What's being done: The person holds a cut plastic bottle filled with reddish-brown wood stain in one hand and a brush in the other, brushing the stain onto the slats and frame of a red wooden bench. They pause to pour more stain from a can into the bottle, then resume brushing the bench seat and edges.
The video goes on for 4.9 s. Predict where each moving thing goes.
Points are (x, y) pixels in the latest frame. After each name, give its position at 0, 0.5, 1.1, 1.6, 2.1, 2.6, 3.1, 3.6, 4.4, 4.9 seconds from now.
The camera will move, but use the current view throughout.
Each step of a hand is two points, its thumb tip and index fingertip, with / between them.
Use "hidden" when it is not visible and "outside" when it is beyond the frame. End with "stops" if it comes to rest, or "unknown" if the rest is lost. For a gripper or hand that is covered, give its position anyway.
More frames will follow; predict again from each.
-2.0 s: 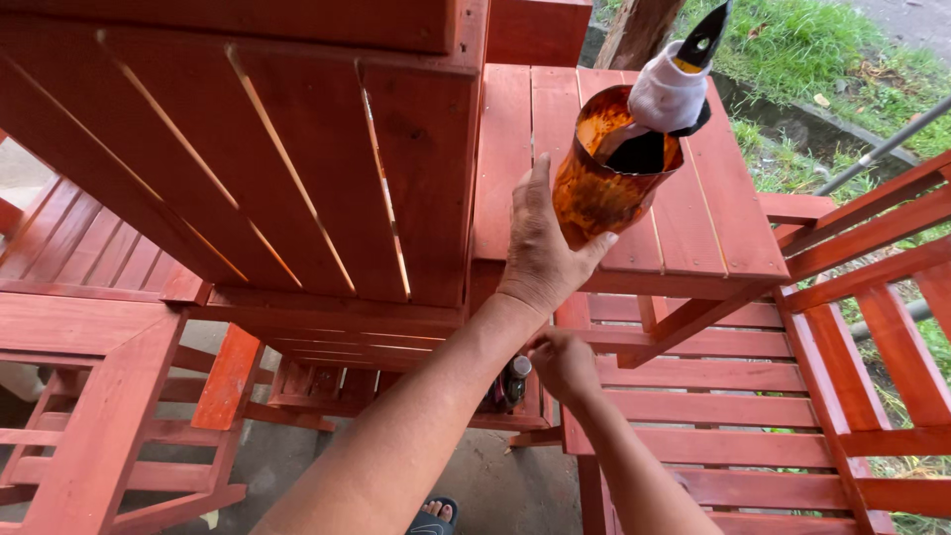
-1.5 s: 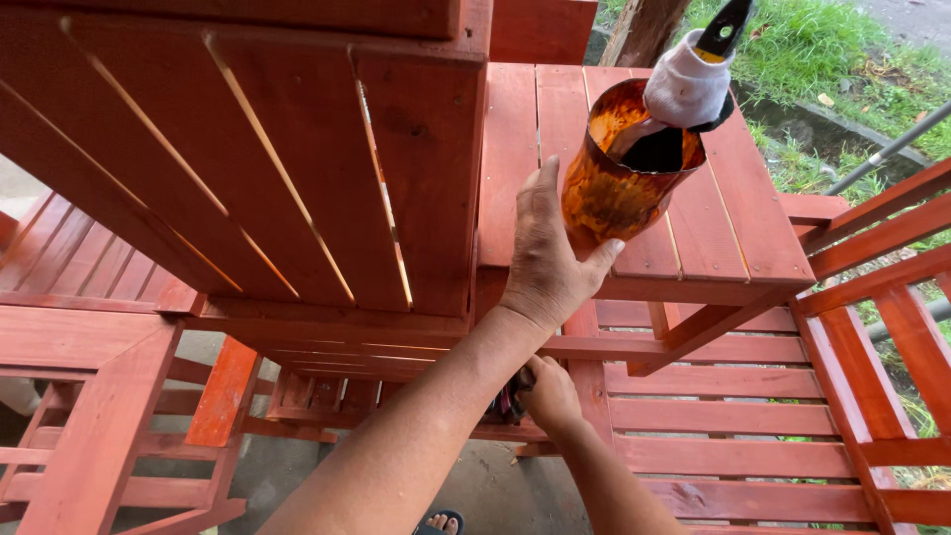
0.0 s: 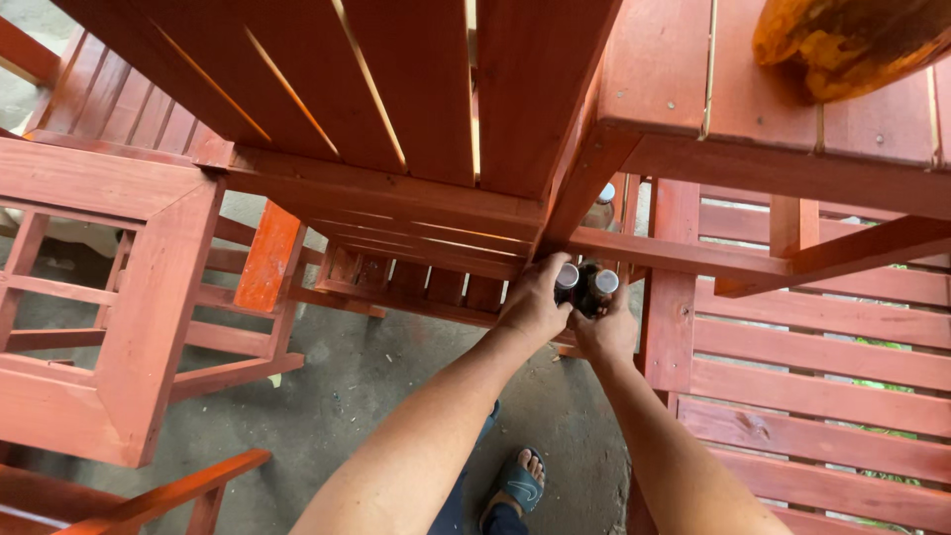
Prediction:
amber varnish bottle with red and blue label: (594, 294) (606, 284) (601, 291) (609, 298) (627, 301) (711, 286) (798, 241) (768, 224) (744, 221) (752, 230)
dark glass bottle with silver cap: (563, 288) (562, 283) (564, 281) (573, 285) (594, 275) (664, 250) (713, 217) (651, 203) hidden hidden
silver screw cap: (606, 281) (622, 279) (616, 289) (624, 298) (664, 281) (788, 252) (853, 257) (800, 249) (768, 240) (775, 257)
left hand: (571, 305)/(569, 256) (569, 294)/(570, 273) (577, 290)/(572, 268) (564, 288)/(572, 274) (588, 283)/(587, 261) (667, 276)/(652, 235) (719, 247)/(700, 199) (664, 204)/(630, 187) (671, 193)/(650, 190) (646, 230)/(639, 190)
right hand: (572, 312)/(626, 274) (578, 289)/(612, 284) (584, 294)/(614, 278) (588, 305)/(618, 303) (609, 299)/(638, 289) (686, 287)/(732, 273) (737, 246)/(790, 217) (715, 235)/(769, 204) (698, 232)/(736, 199) (714, 245)/(753, 202)

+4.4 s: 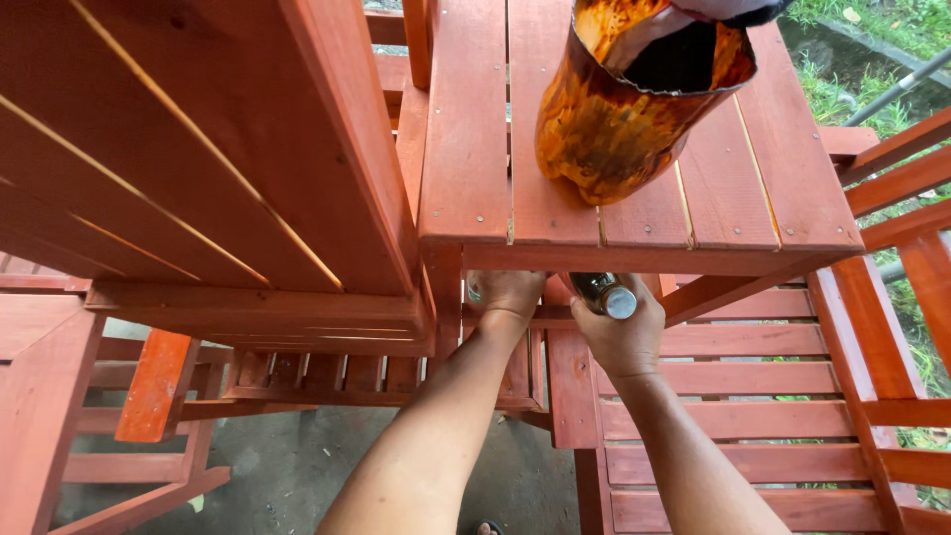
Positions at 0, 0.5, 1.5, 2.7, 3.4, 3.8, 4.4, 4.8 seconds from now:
amber varnish bottle with red and blue label: (597, 290) (602, 295) (663, 355) (847, 287) (883, 229) (868, 242) (851, 226) (852, 224)
silver screw cap: (620, 303) (627, 316) (723, 274) hidden hidden hidden hidden hidden
left hand: (556, 258)/(539, 256) (543, 292)/(531, 256) (653, 385)/(658, 292) outside outside outside/(649, 2) outside/(630, 15) outside/(616, 8)
right hand: (575, 296)/(600, 263) (591, 306)/(612, 265) (622, 367)/(667, 304) (768, 277)/(863, 137) (818, 231)/(871, 151) (794, 239)/(819, 139) (793, 224)/(818, 144) (801, 225)/(817, 146)

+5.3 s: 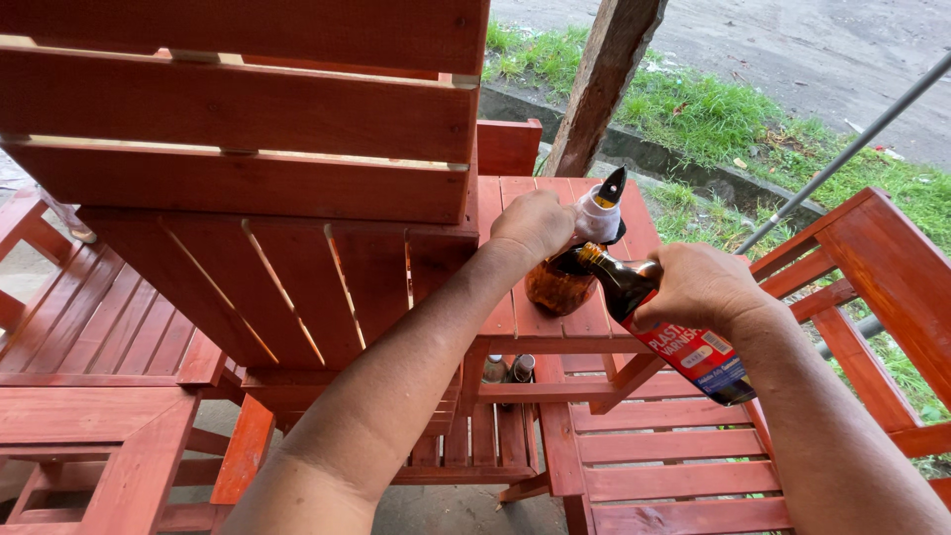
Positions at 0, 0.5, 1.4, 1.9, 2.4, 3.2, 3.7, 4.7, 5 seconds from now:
cut plastic bottle stained amber: (562, 279) (562, 279) (562, 279) (562, 279) (562, 279) (562, 279) (562, 279) (562, 279) (585, 257)
amber varnish bottle with red and blue label: (664, 325) (664, 324) (668, 323) (659, 332) (660, 330) (659, 325) (663, 328) (651, 342) (639, 353)
silver screw cap: hidden hidden hidden hidden hidden (622, 248) (642, 244) (663, 263) (659, 285)
left hand: (577, 209)/(556, 223) (576, 210)/(554, 217) (585, 211)/(560, 216) (594, 223)/(577, 222) (617, 241)/(606, 249) (620, 259)/(635, 243) (650, 258)/(642, 232) (646, 290)/(608, 189) (609, 300)/(538, 200)
right hand: (644, 326)/(646, 297) (645, 325)/(644, 292) (642, 323)/(652, 286) (627, 330)/(649, 293) (625, 327)/(651, 292) (625, 328)/(657, 291) (626, 325)/(656, 285) (629, 345)/(644, 305) (623, 353)/(638, 313)

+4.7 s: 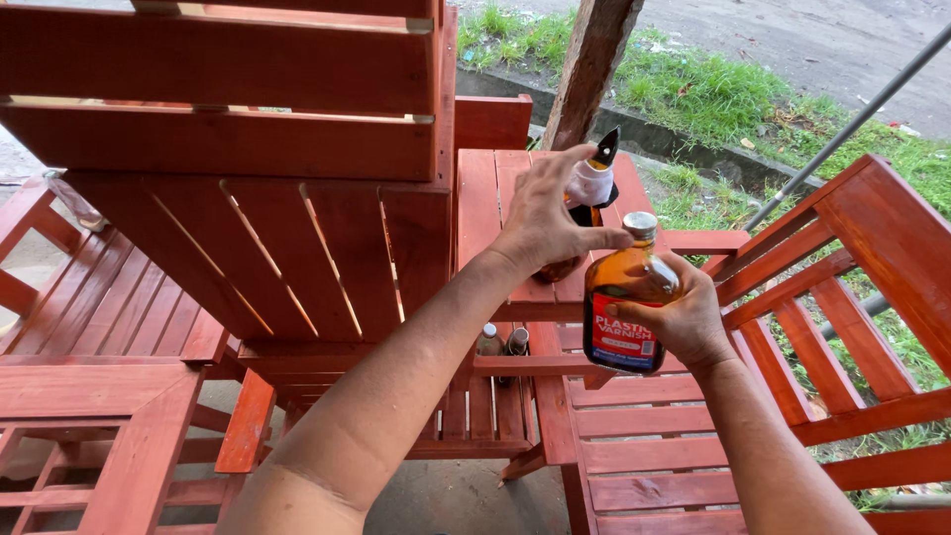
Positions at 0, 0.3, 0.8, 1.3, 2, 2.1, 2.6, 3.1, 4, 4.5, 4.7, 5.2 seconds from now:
cut plastic bottle stained amber: (572, 235) (566, 223) (568, 224) (559, 236) (532, 325) (517, 342) (485, 385) (467, 412) (643, 453) (775, 494) (800, 502) (813, 486)
black-handled brush wrapped in white cloth: (591, 180) (591, 180) (591, 180) (581, 198) (560, 300) (541, 320) (496, 367) (470, 388) (683, 432) (839, 477) (870, 487) (902, 507)
amber varnish bottle with red and blue label: (629, 303) (618, 314) (593, 345) (605, 356) (569, 390) (559, 392) hidden hidden (492, 409) stops
silver screw cap: (640, 223) (638, 245) (609, 284) (627, 295) (582, 329) (577, 337) hidden hidden (496, 392) stops
left hand: (627, 253)/(589, 153) (595, 268)/(521, 169) (586, 264)/(516, 186) (579, 265)/(529, 219) (550, 360)/(511, 298) (537, 378)/(498, 312) (504, 420)/(473, 358) (486, 449)/(454, 386) (619, 503)/(619, 389) outside/(747, 450) outside/(770, 452) (777, 533)/(794, 451)
right hand: (612, 311)/(628, 271) (606, 320)/(622, 280) (581, 351)/(595, 311) (594, 355)/(613, 326) (555, 377)/(574, 356) (548, 382)/(569, 365) (510, 405)/(524, 391) (497, 394)/(506, 379) (665, 437)/(655, 425) (811, 475)/(784, 458) (835, 484)/(828, 460) outside/(835, 493)

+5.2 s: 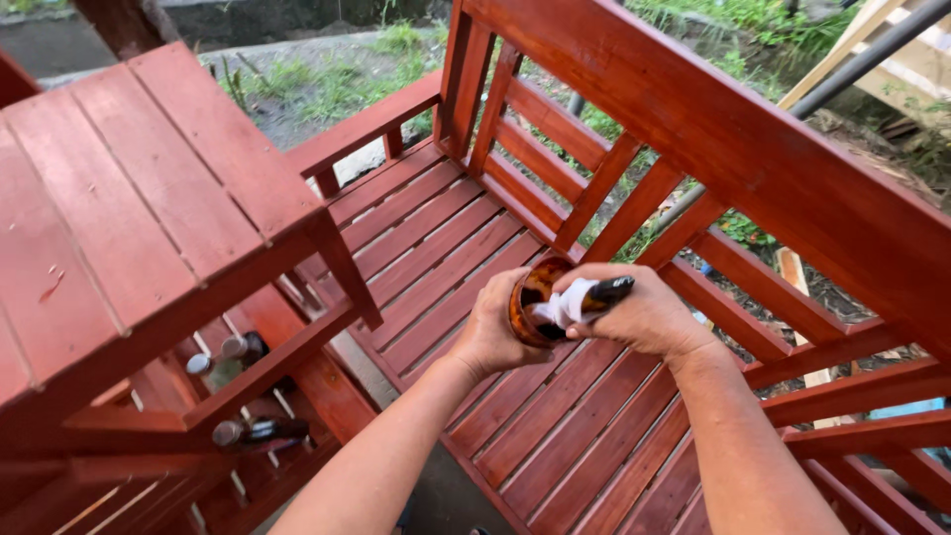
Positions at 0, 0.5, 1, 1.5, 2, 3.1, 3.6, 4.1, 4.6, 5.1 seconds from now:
cut plastic bottle stained amber: (544, 303) (548, 272) (543, 253) (541, 243) (537, 257) (491, 236) (506, 232) (508, 239) (486, 275) (476, 291)
black-handled brush wrapped in white cloth: (576, 302) (600, 266) (569, 264) (572, 253) (641, 272) (493, 342) (545, 287) (541, 286) (469, 358) (422, 404)
left hand: (550, 355)/(531, 272) (543, 321)/(537, 243) (539, 303)/(542, 230) (535, 284)/(548, 227) (517, 299)/(537, 235) (504, 271)/(482, 221) (520, 265)/(494, 216) (518, 273)/(494, 220) (488, 314)/(471, 253) (476, 333)/(461, 267)
right hand: (575, 337)/(563, 296) (592, 274)/(597, 260) (566, 286)/(563, 264) (566, 272)/(564, 262) (665, 281)/(658, 273) (487, 364)/(484, 349) (536, 300)/(538, 290) (540, 292)/(539, 286) (469, 380)/(465, 363) (419, 427)/(415, 414)

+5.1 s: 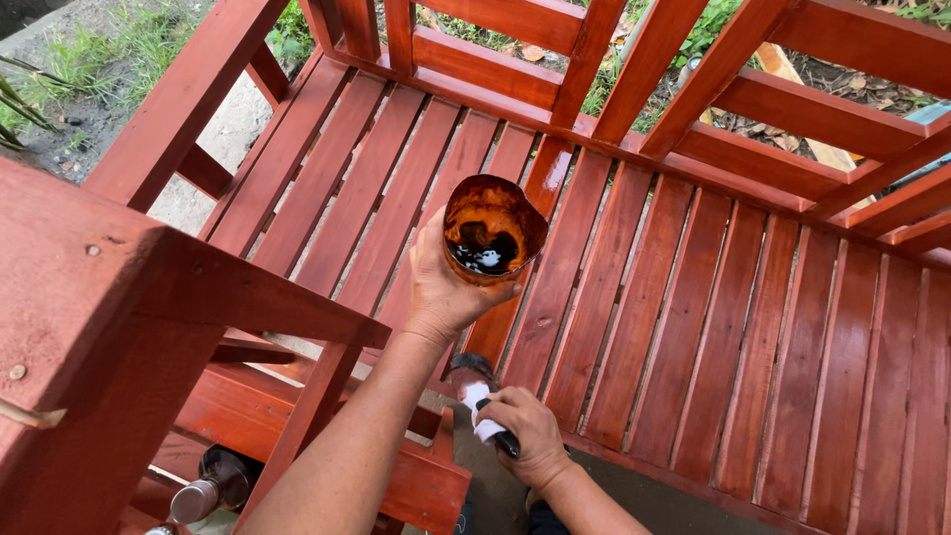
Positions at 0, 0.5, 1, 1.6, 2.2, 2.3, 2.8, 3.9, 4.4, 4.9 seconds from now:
cut plastic bottle stained amber: (492, 232) (482, 245) (477, 238) (460, 202) (449, 147) (455, 133) (462, 109) (449, 158) (438, 178) (459, 162)
black-handled brush wrapped in white cloth: (481, 404) (502, 416) (502, 393) (467, 331) (517, 188) (526, 161) (525, 152) (485, 295) (471, 371) (531, 230)
left hand: (517, 288)/(456, 207) (510, 301)/(448, 212) (504, 292)/(440, 204) (482, 250)/(411, 170) (485, 179)/(408, 125) (489, 163)/(413, 109) (496, 141)/(424, 90) (479, 199)/(401, 140) (472, 219)/(394, 160) (491, 195)/(417, 139)
right hand: (491, 433)/(482, 422) (515, 426)/(502, 416) (510, 402)/(502, 392) (470, 335)/(465, 325) (517, 191)/(515, 182) (527, 167)/(522, 159) (528, 172)/(523, 158) (501, 307)/(485, 297) (480, 383)/(475, 376) (523, 232)/(535, 226)

